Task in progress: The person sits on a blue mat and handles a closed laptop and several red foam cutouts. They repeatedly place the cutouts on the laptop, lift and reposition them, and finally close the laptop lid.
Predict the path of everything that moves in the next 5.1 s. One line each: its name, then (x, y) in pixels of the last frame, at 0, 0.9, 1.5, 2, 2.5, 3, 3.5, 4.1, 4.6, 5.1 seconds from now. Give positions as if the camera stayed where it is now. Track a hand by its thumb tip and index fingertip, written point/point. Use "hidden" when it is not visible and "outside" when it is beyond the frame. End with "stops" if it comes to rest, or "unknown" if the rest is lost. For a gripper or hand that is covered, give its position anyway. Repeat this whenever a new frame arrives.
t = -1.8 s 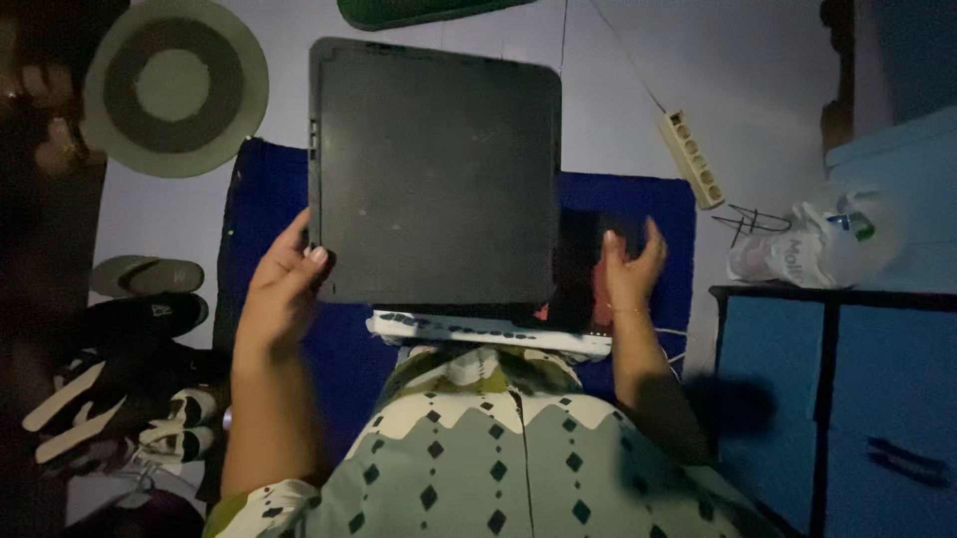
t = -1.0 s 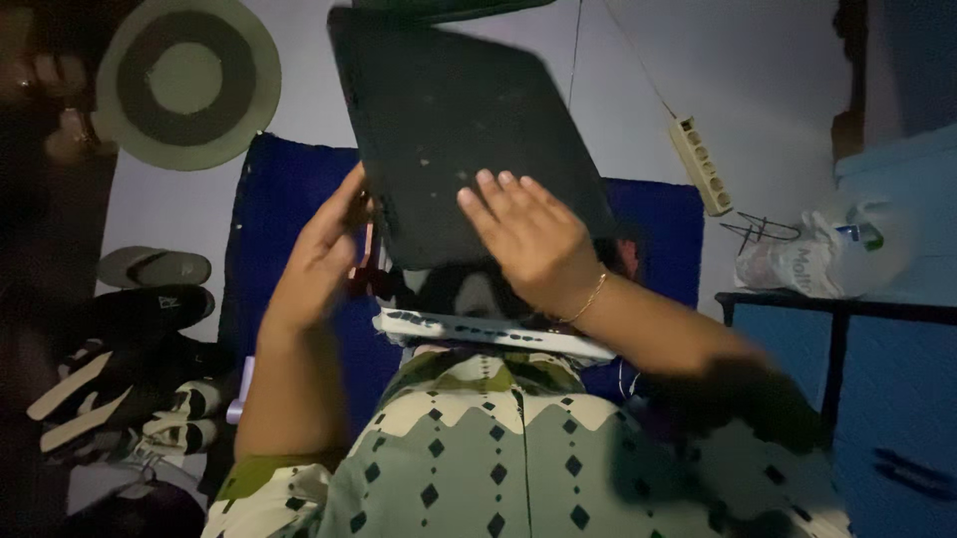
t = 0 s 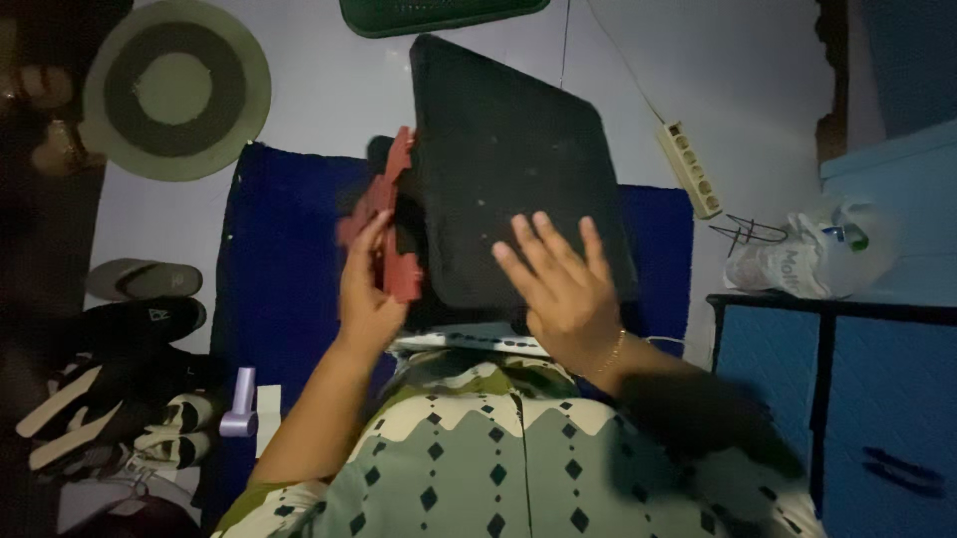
black plastic shelf rack with red side panels: (493, 202) (422, 249) (421, 242) (431, 244) (431, 247) (428, 249) (430, 254) (431, 228) stops
left hand: (412, 269)/(388, 214) (491, 306)/(480, 250) (517, 232)/(517, 190) (528, 228)/(532, 180) (534, 232)/(537, 189) (535, 231)/(533, 190) (530, 327)/(539, 275) (544, 268)/(548, 221) (554, 263)/(551, 217) (558, 264)/(553, 218)
right hand: (539, 286)/(500, 249) (542, 305)/(555, 276) (548, 242)/(559, 200) (558, 238)/(565, 197) (551, 244)/(556, 203) (547, 246)/(549, 205) (546, 330)/(563, 263) (581, 252)/(583, 212) (585, 246)/(585, 206) (576, 252)/(581, 211)

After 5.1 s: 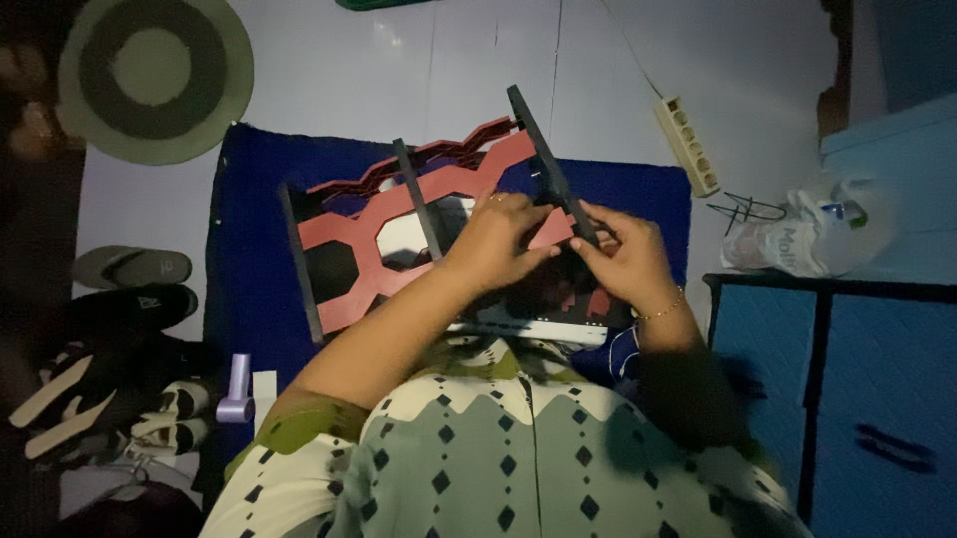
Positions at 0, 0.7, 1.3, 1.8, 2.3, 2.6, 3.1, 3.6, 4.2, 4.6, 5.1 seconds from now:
black plastic shelf rack with red side panels: (425, 221) (400, 228) (430, 157) (426, 179) (428, 201) (424, 202) (419, 209) (465, 253) (468, 259) stops
left hand: (554, 254)/(549, 207) (507, 261)/(501, 213) (356, 246)/(318, 209) (361, 243)/(328, 225) (324, 315)/(318, 234) (324, 206)/(312, 196) (324, 214)/(303, 185) (376, 249)/(363, 201) (502, 148)/(511, 122) (519, 149)/(527, 138) (519, 147)/(526, 140)
right hand: (573, 242)/(578, 201) (534, 280)/(533, 213) (617, 292)/(638, 244) (611, 269)/(619, 248) (663, 225)/(660, 224) (539, 174)/(560, 139) (522, 195)/(531, 152) (570, 216)/(565, 218) (547, 153)/(545, 143) (553, 148)/(545, 140) (547, 152)/(545, 150)

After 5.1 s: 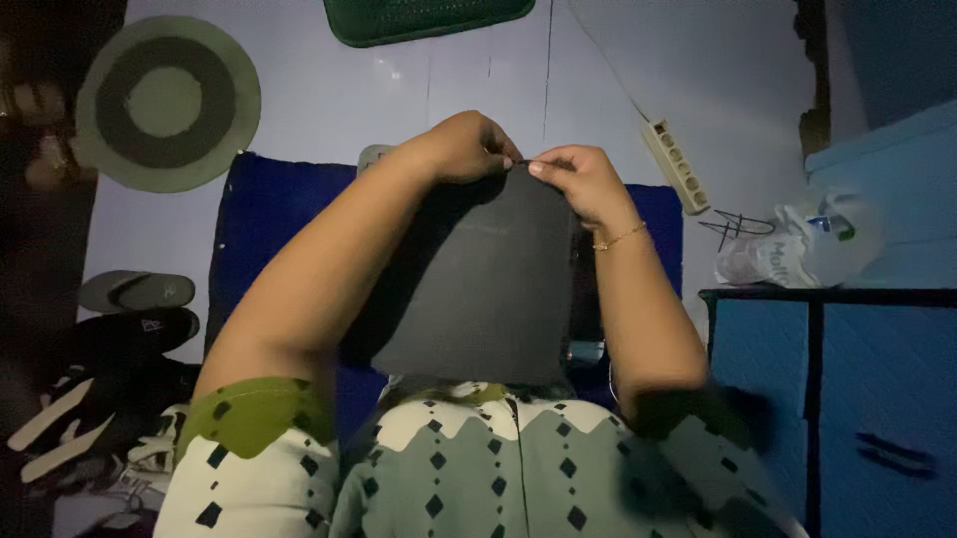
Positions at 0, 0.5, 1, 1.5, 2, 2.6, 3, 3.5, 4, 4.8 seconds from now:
left hand: (507, 162)/(515, 156) (505, 164)/(508, 159) (498, 168)/(500, 161) (497, 172)/(497, 166) (492, 163)/(484, 132) (404, 152)/(411, 151) (399, 148)/(404, 152) (394, 175)/(413, 155) (406, 147)/(415, 148) (370, 143)/(387, 148)
right hand: (535, 167)/(534, 165) (533, 164)/(529, 163) (526, 167)/(522, 161) (524, 163)/(528, 171) (522, 160)/(527, 162) (426, 163)/(431, 153) (421, 166)/(429, 154) (422, 172)/(439, 164) (425, 172)/(433, 159) (419, 174)/(424, 159)

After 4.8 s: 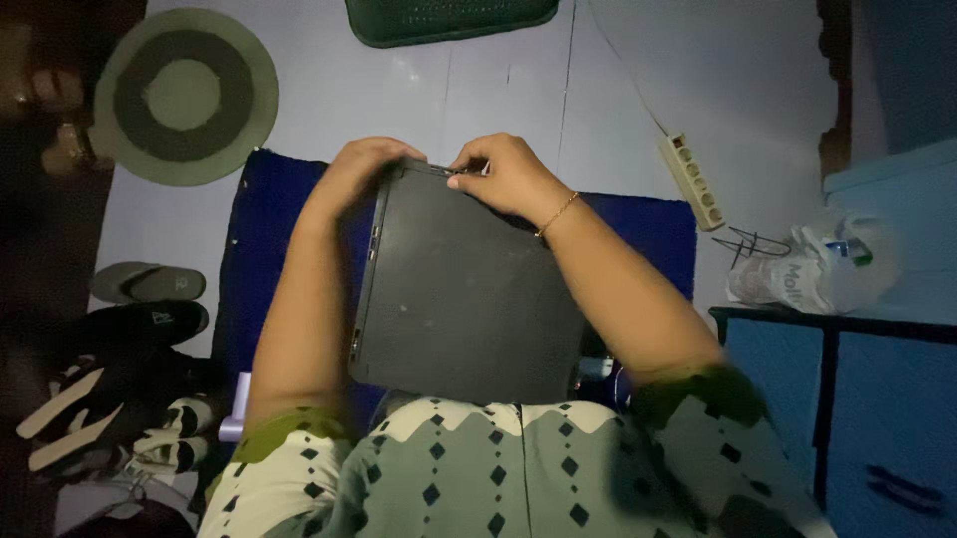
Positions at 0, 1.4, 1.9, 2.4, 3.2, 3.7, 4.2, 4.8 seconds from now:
black plastic shelf rack with red side panels: (473, 284) (470, 277) (490, 268) (487, 269) (485, 264) (459, 249) stops
left hand: (404, 150)/(420, 156) (394, 149)/(402, 154) (386, 229)/(391, 220) (392, 219)/(409, 204) (370, 252)/(373, 242) (488, 397)/(544, 314) (523, 368)/(566, 336) (519, 369)/(560, 334)
right hand: (451, 183)/(456, 168) (450, 182)/(454, 172) (484, 157)/(489, 156) (472, 152)/(500, 176) (638, 226)/(607, 216) (589, 230)/(555, 226) (591, 226)/(558, 221) (598, 227)/(564, 218)

